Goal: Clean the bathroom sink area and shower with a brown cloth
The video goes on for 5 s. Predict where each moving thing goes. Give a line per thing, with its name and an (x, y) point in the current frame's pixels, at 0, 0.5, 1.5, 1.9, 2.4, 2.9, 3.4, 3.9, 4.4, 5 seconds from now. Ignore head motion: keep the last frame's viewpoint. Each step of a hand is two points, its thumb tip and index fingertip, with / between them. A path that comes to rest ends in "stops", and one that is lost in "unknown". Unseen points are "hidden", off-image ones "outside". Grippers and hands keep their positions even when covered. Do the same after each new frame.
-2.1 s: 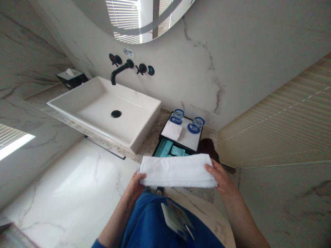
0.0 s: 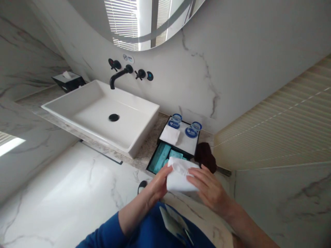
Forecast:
white hand towel: (182, 176) (186, 173) (185, 144) (184, 141) (187, 142) stops
brown cloth: (205, 156) (205, 156) (205, 156) (205, 156) (205, 156) (205, 156) (205, 155) (200, 173) (202, 184) (201, 184)
black amenity drawer: (167, 158) (167, 158) (167, 158) (167, 158) (167, 158) (167, 158) (167, 158) (167, 158) (172, 162) (173, 156)
left hand: (174, 164)/(179, 162) (181, 161)/(181, 164) (166, 133)/(169, 129) (166, 135)/(169, 131) (172, 138)/(178, 132) (176, 141)/(180, 134) (185, 148)/(190, 139) (145, 164)/(140, 156) (164, 170)/(167, 172) (168, 165)/(170, 167)
right hand: (195, 186)/(185, 180) (199, 165)/(195, 157) (193, 142)/(194, 138) (186, 140)/(189, 133) (178, 139)/(181, 132) (182, 143)/(187, 136) (196, 154)/(202, 148) (193, 176)/(195, 167) (195, 187)/(196, 179) (194, 186)/(196, 178)

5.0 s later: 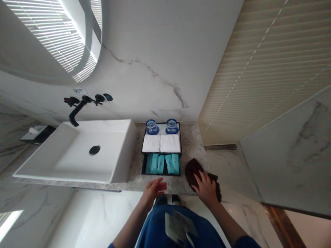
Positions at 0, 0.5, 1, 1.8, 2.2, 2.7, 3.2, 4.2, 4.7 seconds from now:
black amenity drawer: (161, 164) (162, 163) (162, 164) (163, 176) (165, 182) (168, 181) stops
long teal packet: (155, 163) (155, 163) (155, 163) (155, 163) (155, 163) (155, 163) (154, 177) (131, 174) (132, 168)
long teal packet: (149, 163) (149, 163) (149, 163) (149, 163) (149, 163) (149, 163) (147, 180) (123, 175) (126, 171)
long teal packet: (176, 163) (176, 163) (176, 163) (176, 163) (176, 163) (176, 163) (176, 163) (170, 172) (165, 170)
short teal packet: (161, 164) (161, 164) (161, 164) (161, 164) (161, 164) hidden hidden (157, 185) (161, 176)
short teal packet: (169, 164) (169, 164) (169, 164) (169, 164) (169, 164) (169, 164) (166, 171) (161, 184) (164, 177)
small teal packet: (167, 161) (167, 161) (167, 161) (167, 161) (167, 161) (167, 172) (162, 175) hidden hidden
left hand: (158, 176)/(163, 176) (176, 179)/(173, 168) (163, 179)/(168, 171) (165, 201)/(168, 202) (166, 208)/(169, 208) (165, 196)/(163, 183) (157, 178)/(152, 173) (134, 183)/(133, 177) (137, 179)/(132, 171)
right hand: (195, 183)/(195, 173) (195, 182)/(195, 173) (195, 182)/(195, 173) (196, 182)/(196, 173) (196, 177)/(196, 168) (167, 176)/(163, 168) (160, 175)/(160, 171) (163, 194)/(165, 175) (173, 183)/(167, 173)

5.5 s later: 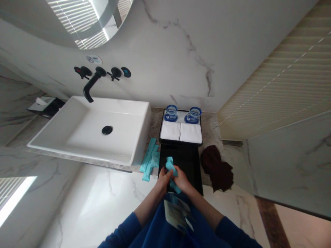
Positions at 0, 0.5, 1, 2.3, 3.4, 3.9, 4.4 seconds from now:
brown cloth: (217, 168) (217, 168) (217, 168) (210, 172) (177, 167) (184, 168) (185, 164)
long teal packet: (173, 173) (169, 158) (181, 161) hidden hidden hidden hidden
short teal packet: (171, 167) (156, 160) (165, 159) hidden hidden hidden hidden
short teal packet: (172, 169) (158, 162) (165, 161) hidden hidden hidden hidden
left hand: (174, 170)/(169, 166) (164, 160)/(165, 160) (168, 163)/(174, 165) (161, 179)/(157, 169) (158, 178)/(158, 166) stops
right hand: (172, 175)/(170, 166) (163, 176)/(162, 158) (165, 168)/(166, 154) (204, 160)/(207, 153) (172, 164)/(175, 153) (183, 161)/(191, 154) (186, 159)/(189, 152)

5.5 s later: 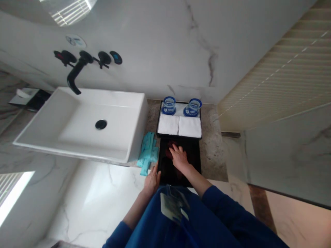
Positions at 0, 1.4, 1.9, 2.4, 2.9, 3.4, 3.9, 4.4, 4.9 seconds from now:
brown cloth: (174, 155) hidden hidden hidden (212, 152) stops
short teal packet: hidden hidden hidden hidden hidden (146, 143) (144, 142) (177, 164) (173, 166)
short teal packet: hidden hidden hidden hidden hidden (148, 143) (146, 142) (178, 163) (180, 167)
left hand: (158, 171)/(157, 162) (123, 98)/(106, 85) (154, 156)/(150, 151) (156, 168)/(157, 165) (142, 178)/(144, 174) (141, 174)/(138, 171) (136, 176)/(137, 173) (174, 163)/(176, 163) (172, 164)/(172, 163)

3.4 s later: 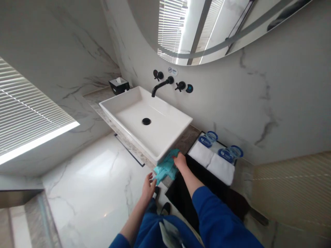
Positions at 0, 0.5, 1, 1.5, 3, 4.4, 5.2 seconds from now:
long teal packet: hidden hidden hidden hidden (167, 165) (204, 209) (201, 211)
short teal packet: (173, 155) (172, 153) (199, 191) (186, 193) (185, 199) stops
short teal packet: (174, 156) (172, 153) (202, 191) (194, 200) (192, 207) stops
left hand: (155, 178)/(152, 174) (155, 176)/(153, 174) (198, 188)/(196, 190) (186, 190)/(186, 189) (165, 169)/(164, 165) (175, 190)/(172, 184) (173, 193)/(170, 188)
right hand: (170, 152)/(172, 152) (172, 154)/(177, 147) (201, 194)/(208, 183) (193, 204)/(192, 197) (168, 159)/(170, 159) (212, 193)/(208, 195) (190, 206)/(193, 190)

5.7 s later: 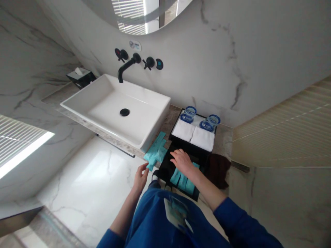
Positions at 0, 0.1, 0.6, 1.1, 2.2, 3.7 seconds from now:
long teal packet: (156, 155) (156, 155) (156, 155) (156, 155) (156, 155) (172, 163)
small teal packet: (160, 153) (160, 153) (160, 149) (189, 164) (183, 161) (186, 162)
left hand: (149, 168)/(148, 164) (147, 167)/(146, 163) (146, 169)/(145, 166) (148, 166)/(147, 164) (148, 168)/(147, 167) (155, 157)/(154, 147)
right hand: (171, 160)/(171, 155) (165, 152)/(164, 151) (166, 144)/(165, 146) (186, 157)/(183, 160) (182, 169)/(180, 160) (172, 166)/(171, 168)

